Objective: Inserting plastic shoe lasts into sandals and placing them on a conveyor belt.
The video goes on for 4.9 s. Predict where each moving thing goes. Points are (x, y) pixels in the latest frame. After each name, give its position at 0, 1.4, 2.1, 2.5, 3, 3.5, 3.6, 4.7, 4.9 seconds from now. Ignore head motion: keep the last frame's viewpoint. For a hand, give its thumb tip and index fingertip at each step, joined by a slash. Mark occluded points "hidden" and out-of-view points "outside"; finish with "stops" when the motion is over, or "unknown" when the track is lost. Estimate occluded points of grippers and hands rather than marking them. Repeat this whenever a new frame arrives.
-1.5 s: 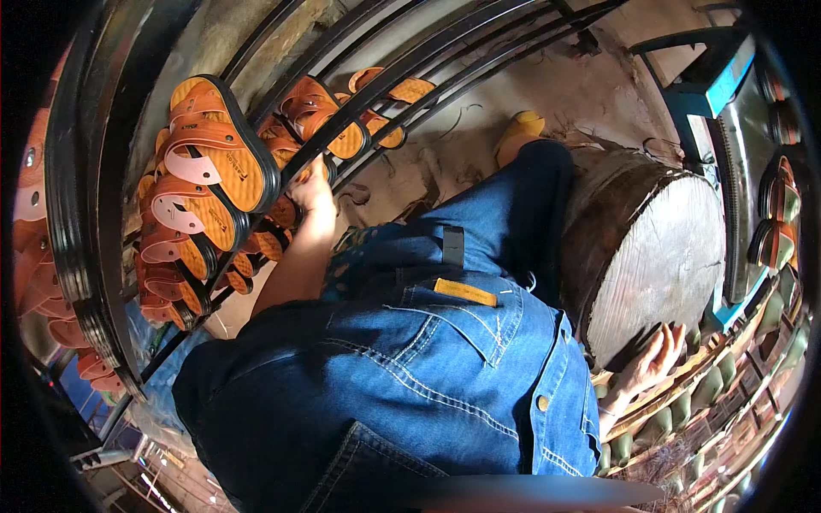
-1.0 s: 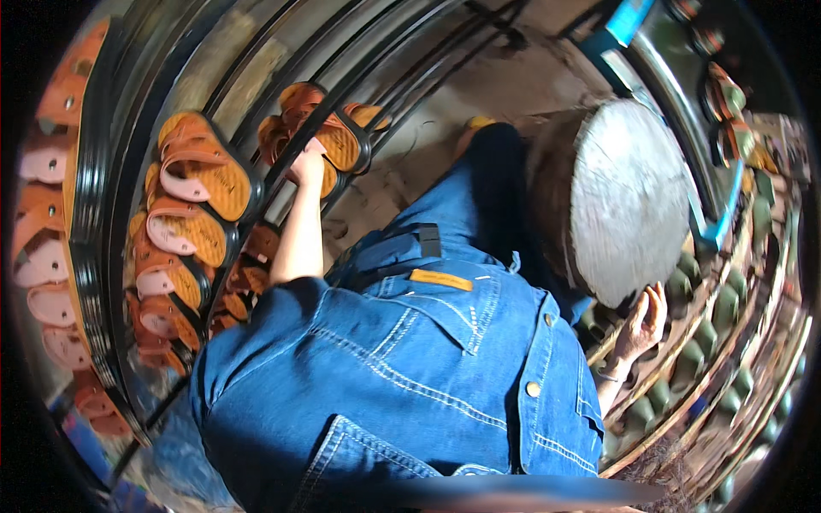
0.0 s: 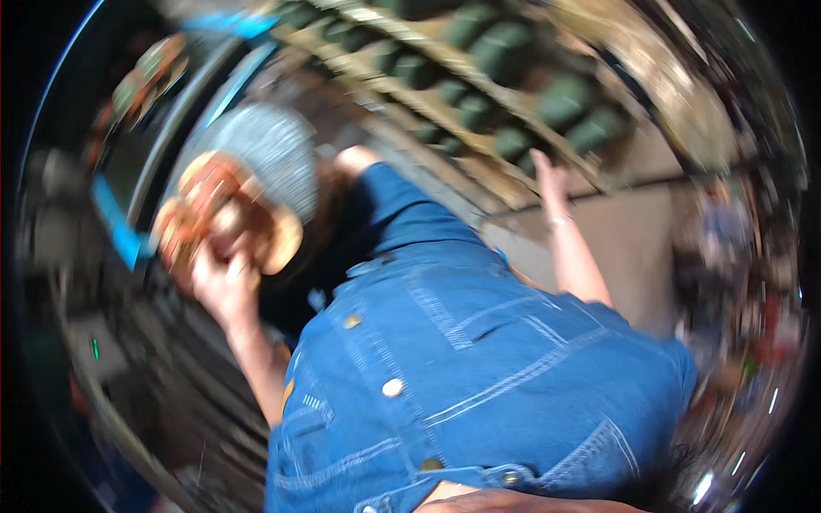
brown strapped sandal: (244, 212) (276, 160) (252, 172) (257, 172) (257, 172) (257, 172) (257, 172) (223, 180) (170, 175)
brown strapped sandal: (186, 237) (218, 240) (218, 240) (218, 240) (218, 240) (224, 221) (225, 222) (177, 253) (140, 259)
green plastic shoe last: (531, 162) (272, 162) (260, 166) (257, 169) (257, 169) (257, 169) (257, 169) (216, 191) (162, 187)
green plastic shoe last: hidden hidden hidden (519, 140) (511, 171) (215, 371) (202, 342) (168, 259) (129, 280)
left hand: (241, 242)/(222, 231) (197, 178)/(200, 163) (324, 199)/(311, 187) (250, 261)/(244, 249) (172, 290)/(163, 282) (162, 211)/(167, 198) (165, 211)/(172, 196) (269, 233)/(238, 237) (226, 231)/(198, 229)
right hand: (534, 150)/(556, 143) (300, 195)/(291, 125) (313, 119)/(307, 142) (519, 132)/(536, 132) (535, 180)/(530, 163) (336, 249)/(306, 184) (292, 251)/(264, 193) (282, 215)/(275, 185) (214, 201)/(211, 173)

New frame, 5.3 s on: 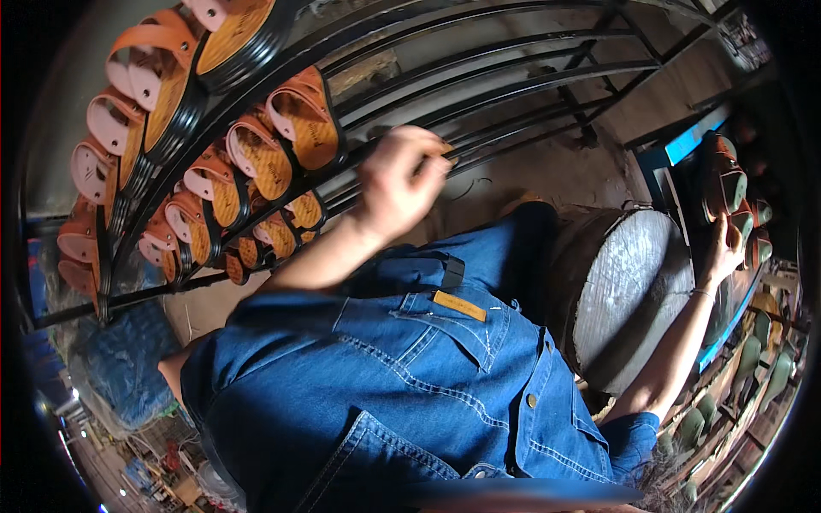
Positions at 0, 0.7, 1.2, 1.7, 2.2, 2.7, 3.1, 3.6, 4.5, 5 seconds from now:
brown strapped sandal: (740, 218) (738, 166) (730, 120) stops
brown strapped sandal: (721, 177) (718, 120) (709, 74) stops
green plastic shoe last: (740, 226) (747, 170) (746, 122) stops
green plastic shoe last: (731, 187) (733, 123) (727, 75) stops
brown strapped sandal: (305, 118) (457, 105) (597, 196) (637, 256) (609, 223) (634, 236) (652, 265) (664, 256) (672, 279) (653, 279)
brown strapped sandal: (260, 156) (429, 69) (588, 160) (617, 253) (628, 226) stops
green plastic shoe last: hidden hidden hidden (531, 374) (571, 431) (651, 297) (651, 302) (668, 293) (673, 309) (667, 307)
left hand: (442, 159)/(436, 147) (420, 90)/(415, 77) (591, 154)/(581, 135) (626, 194)/(640, 184) (649, 154)/(657, 148) (655, 169)/(667, 179) (658, 285)/(671, 255) (610, 336)/(634, 317) (616, 332)/(639, 333) (599, 320)/(626, 314)
right hand: (721, 215)/(731, 222) (611, 411)/(613, 406) (505, 401)/(501, 407) (541, 386)/(538, 386) (539, 490)/(575, 456) (608, 324)/(666, 326) (657, 334)/(676, 304) (681, 346)/(675, 307) (682, 371)/(664, 332) (632, 350)/(642, 347)

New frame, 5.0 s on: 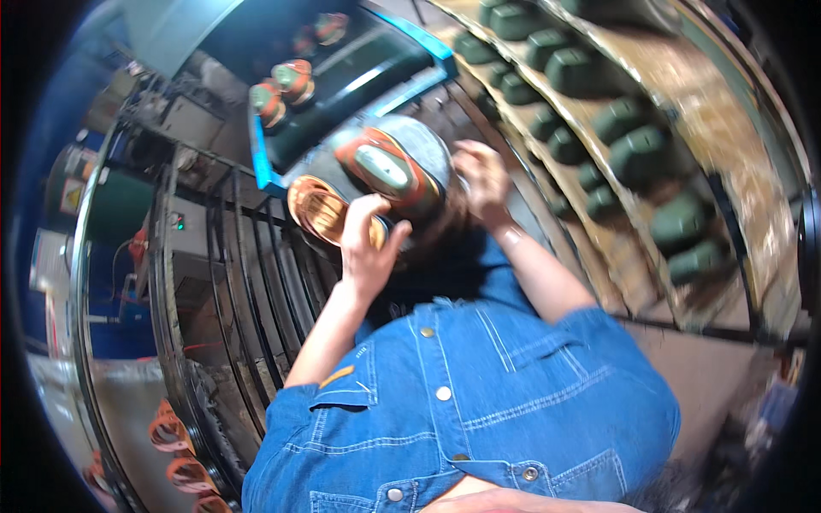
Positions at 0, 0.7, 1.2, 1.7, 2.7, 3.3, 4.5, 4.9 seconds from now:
brown strapped sandal: (331, 215) (331, 215) (352, 210) (333, 224) (302, 221) (316, 220) hidden hidden
green plastic shoe last: hidden (564, 218) (483, 257) (334, 227) (316, 214) (324, 212) hidden hidden
brown strapped sandal: hidden hidden hidden hidden (330, 344) (330, 344) (330, 344) (342, 365)
brown strapped sandal: hidden hidden hidden hidden (342, 376) (342, 376) (342, 376) (352, 394)
left hand: (397, 226)/(380, 210) (312, 257)/(307, 251) (291, 175)/(288, 170) (297, 178)/(306, 170) (367, 244)/(345, 238) (363, 251)/(317, 220) (337, 345)/(347, 367) (347, 380)/(357, 382)
right hand: (468, 164)/(465, 153) (570, 209)/(568, 211) (560, 249)/(532, 211) (353, 246)/(341, 210) (342, 193)/(342, 205) (381, 221)/(383, 211) (383, 194)/(380, 164) (404, 180)/(406, 142)

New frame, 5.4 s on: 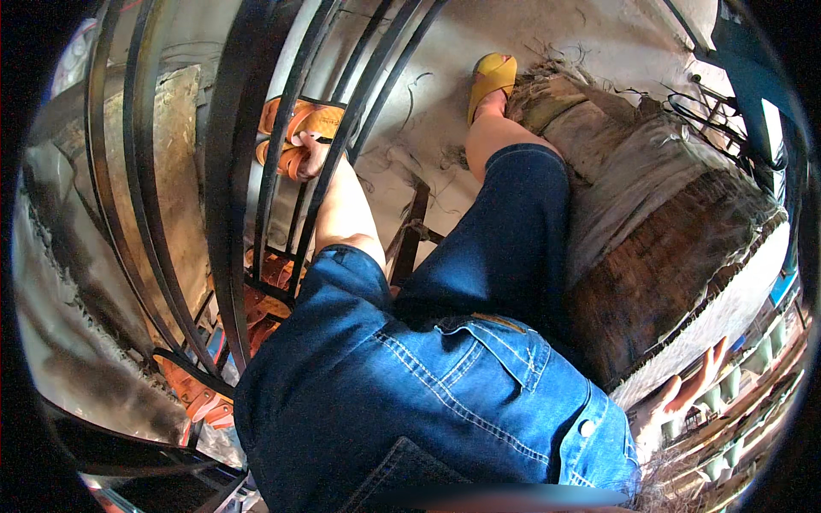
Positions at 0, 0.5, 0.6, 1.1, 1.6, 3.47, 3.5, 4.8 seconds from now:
brown strapped sandal: (304, 119) (412, 93) (410, 100) (681, 211) (704, 325) (714, 278) stops
brown strapped sandal: (285, 158) (352, 136) (380, 129) (705, 128) (699, 303) (706, 294) (706, 294) (695, 265)
green plastic shoe last: hidden hidden hidden (609, 440) (603, 445) (712, 336) stops
green plastic shoe last: (621, 414) (621, 414) (621, 414) (621, 414) (621, 414) (621, 414) (621, 414) (686, 366)
left hand: (301, 135)/(308, 140) (429, 117)/(422, 118) (516, 120)/(508, 114) (654, 144)/(675, 105) (735, 304)/(744, 295) (662, 316)/(680, 329) (662, 317)/(681, 330) (743, 128)/(735, 104)
right hand: (677, 379)/(715, 343) (667, 308)/(688, 290) (665, 272)/(692, 267) (614, 414)/(614, 428) (585, 436)/(593, 436) (696, 346)/(697, 338) (690, 349)/(692, 342) (670, 333)/(721, 331)

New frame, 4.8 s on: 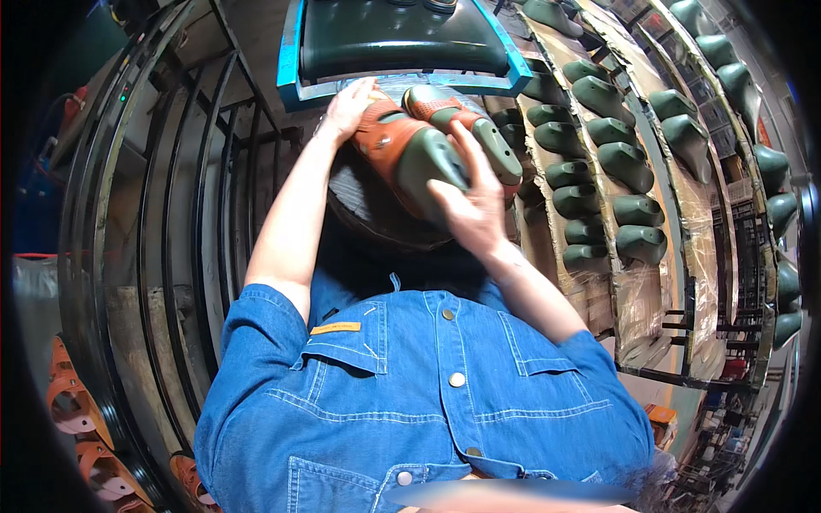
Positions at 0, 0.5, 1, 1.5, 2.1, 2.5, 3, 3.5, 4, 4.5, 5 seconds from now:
brown strapped sandal: (455, 131) (455, 131) (455, 131) (419, 53) (386, 1) stops
brown strapped sandal: (395, 151) (380, 135) (383, 139) (368, 59) (332, 5) stops
green plastic shoe last: (485, 141) (485, 141) (485, 141) (427, 55) outside stops
green plastic shoe last: (430, 167) (399, 136) (407, 148) (387, 64) outside stops
brown strapped sandal: (74, 391) (74, 391) (74, 391) (74, 391) (74, 391) (72, 371) (299, 144) (450, 170) (473, 154) (446, 147) (449, 150)
brown strapped sandal: (105, 468) (105, 468) (105, 468) (105, 468) (97, 461) (72, 419) (260, 107) (404, 146) (429, 162) stops
green plastic shoe last: (640, 244) (640, 244) (640, 244) (640, 244) (640, 244) (640, 244) (640, 244) (647, 242) (653, 285) (540, 210) (483, 165)
left hand: (369, 83)/(372, 79) (431, 199)/(413, 157) (418, 216)/(412, 196) (389, 155)/(386, 131) (84, 426)/(100, 463) (68, 388)/(70, 400) (269, 162)/(262, 142) (423, 185)/(411, 169) (381, 79)/(387, 79) (393, 107)/(397, 100) (410, 82)/(415, 73)
right hand: (435, 185)/(450, 129) (432, 154)/(429, 126) (445, 182)/(450, 184) (400, 108)/(421, 85) (409, 55)/(410, 47) (518, 110)/(515, 105) (593, 240)/(596, 233) (618, 226)/(663, 251) (655, 338)/(651, 311) (570, 249)/(577, 209) (507, 196)/(511, 159)

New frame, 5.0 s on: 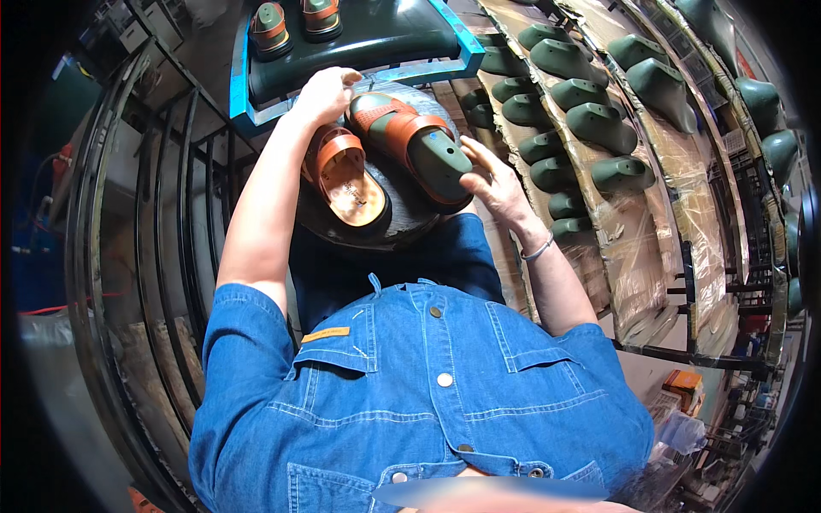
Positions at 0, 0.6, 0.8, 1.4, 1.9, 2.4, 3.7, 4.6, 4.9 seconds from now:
brown strapped sandal: (404, 144) (402, 131) (407, 145) (404, 140) (404, 140) (404, 140) (412, 50) (398, 3) (398, 3)
brown strapped sandal: (344, 176) (344, 176) (344, 176) (344, 176) (338, 157) (348, 168) (371, 65) (362, 1) (362, 1)
green plastic shoe last: (430, 154) (428, 136) (425, 141) (424, 143) (424, 143) (424, 143) (422, 54) outside outside
green plastic shoe last: (622, 174) (622, 174) (622, 174) (627, 185) (469, 221) (378, 190) (385, 69) outside outside
left hand: (353, 86)/(358, 76) (453, 191)/(448, 173) (437, 195)/(435, 178) (314, 181)/(314, 174) (302, 95)/(302, 89) (331, 150)/(328, 129) (383, 121)/(360, 80) (141, 482)/outside (133, 471)/(146, 481)
right hand: (459, 180)/(464, 141) (492, 131)/(465, 139) (506, 133)/(505, 122) (642, 203)/(632, 190) (532, 234)/(509, 181) (374, 192)/(377, 146) (376, 101)/(408, 73) (431, 61)/(433, 61) (472, 90)/(469, 90)

